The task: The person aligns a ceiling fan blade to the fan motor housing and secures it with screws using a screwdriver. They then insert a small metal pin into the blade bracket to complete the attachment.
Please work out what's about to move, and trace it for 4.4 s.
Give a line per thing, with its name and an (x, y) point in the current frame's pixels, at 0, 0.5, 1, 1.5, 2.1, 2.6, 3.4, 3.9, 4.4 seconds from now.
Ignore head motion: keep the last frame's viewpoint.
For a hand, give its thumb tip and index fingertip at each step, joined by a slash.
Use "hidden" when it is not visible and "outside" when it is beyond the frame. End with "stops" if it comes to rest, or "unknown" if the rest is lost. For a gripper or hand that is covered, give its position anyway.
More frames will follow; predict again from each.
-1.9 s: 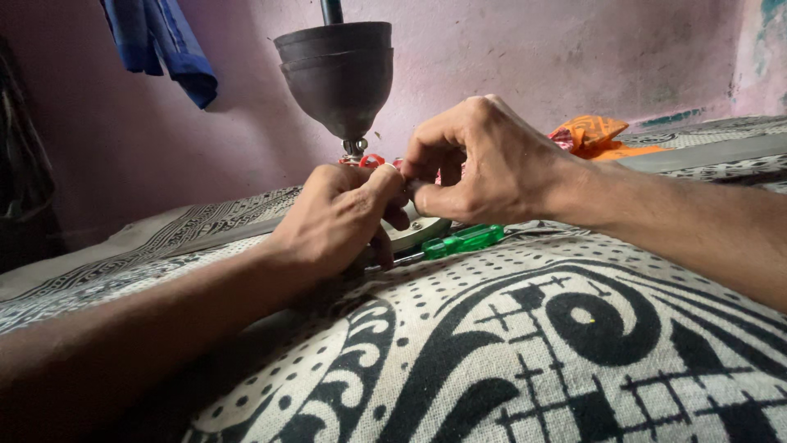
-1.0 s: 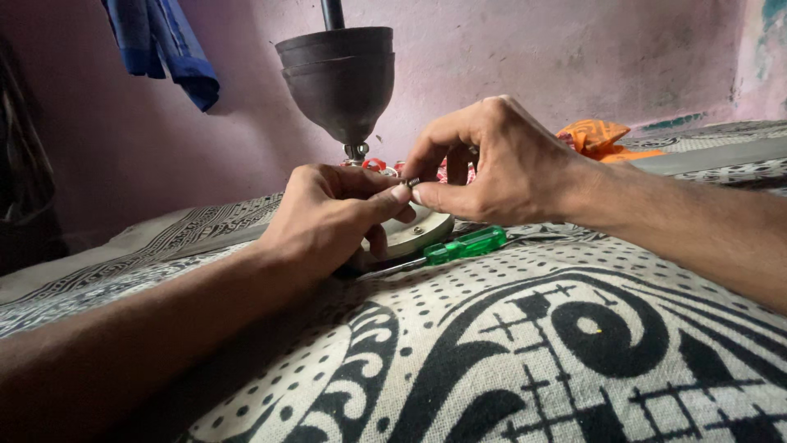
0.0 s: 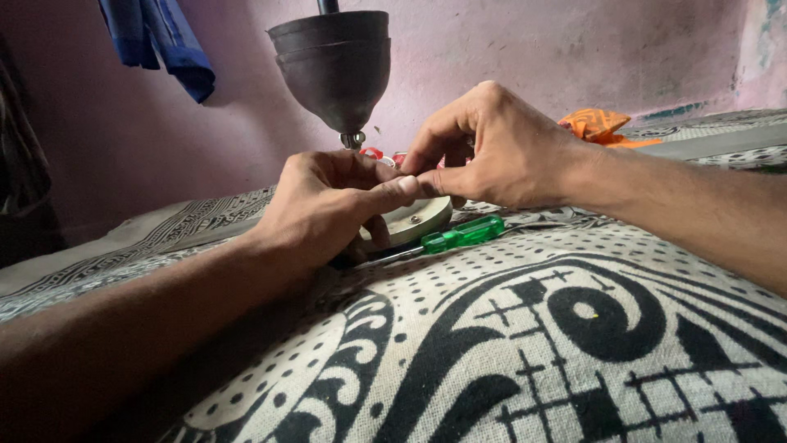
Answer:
small metal screw: (409, 175) (406, 184) (407, 177) (410, 175) (412, 179) (406, 184) (402, 182) (406, 181) (406, 190)
left hand: (410, 188)/(398, 194) (416, 207)/(395, 207) (413, 197)/(403, 202) (410, 195)/(405, 188) (410, 190)/(399, 203) (395, 193)/(398, 185) (403, 191)/(398, 195) (403, 195)/(395, 196) (398, 196)/(398, 197)
right hand: (415, 186)/(415, 180) (417, 191)/(411, 183) (414, 198)/(417, 195) (418, 183)/(418, 181) (419, 188)/(417, 181) (417, 191)/(411, 183) (413, 190)/(403, 184) (408, 201)/(406, 195) (414, 205)/(396, 184)

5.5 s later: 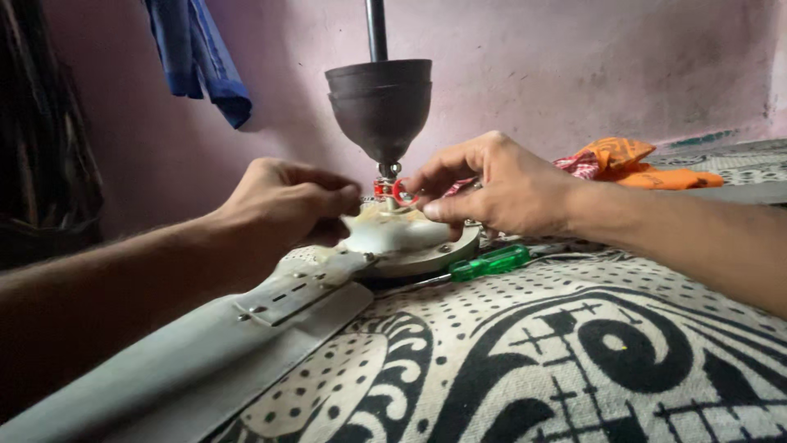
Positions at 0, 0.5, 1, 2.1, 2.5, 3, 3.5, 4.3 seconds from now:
small metal screw: hidden (323, 224) (320, 248) (338, 247) (335, 240) (332, 231) (323, 204) (329, 227)
grey fan blade with metal bracket: (184, 369) (184, 369) (184, 369) (184, 369) (184, 369) (184, 369) (170, 354) outside
left hand: (354, 193)/(357, 194) (322, 216)/(320, 224) (326, 231)/(319, 248) (334, 242)/(337, 241) (333, 246)/(320, 232) (338, 245)/(329, 233) (317, 207)/(314, 209) (257, 293)/(202, 209)
right hand: (429, 216)/(410, 198) (408, 245)/(389, 226) (376, 265)/(368, 221) (382, 268)/(372, 227) (353, 252)/(333, 228) (346, 233)/(330, 225) (339, 206)/(332, 209) (336, 218)/(337, 222)

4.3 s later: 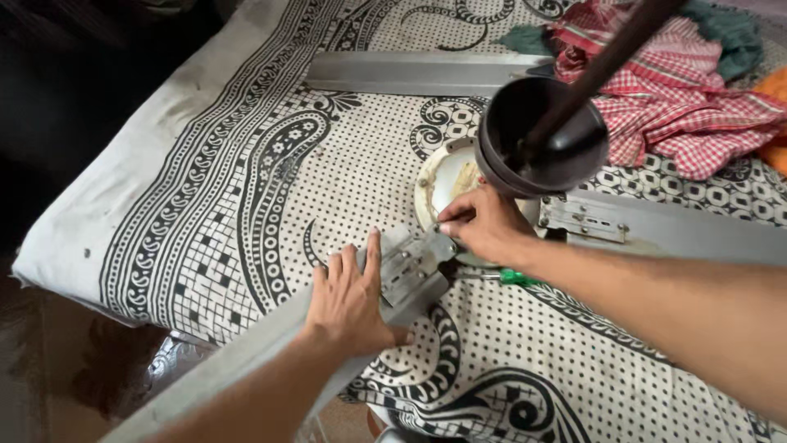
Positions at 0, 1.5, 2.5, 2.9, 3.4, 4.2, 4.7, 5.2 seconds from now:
small metal screw: (438, 228) hidden hidden (449, 224) stops
grey fan blade with metal bracket: (252, 369) (282, 368) (267, 344) (262, 344) (261, 351) (261, 349) (258, 354) (248, 357)
ceiling fan motor with downrod: (477, 197) (498, 212) (499, 209) (500, 208) (498, 210) (499, 205) stops
left hand: (409, 346)/(367, 231) (422, 331)/(379, 230) (411, 319)/(383, 219) (413, 319)/(381, 221) (410, 316)/(378, 225) (413, 316)/(379, 224) (411, 316)/(377, 219) (411, 317)/(376, 217)
right hand: (445, 230)/(444, 221) (457, 192)/(455, 193) (459, 206)/(455, 204) (460, 221)/(456, 216) (463, 216)/(457, 207) (460, 212)/(454, 205) (456, 222)/(456, 215) (453, 223)/(453, 217)

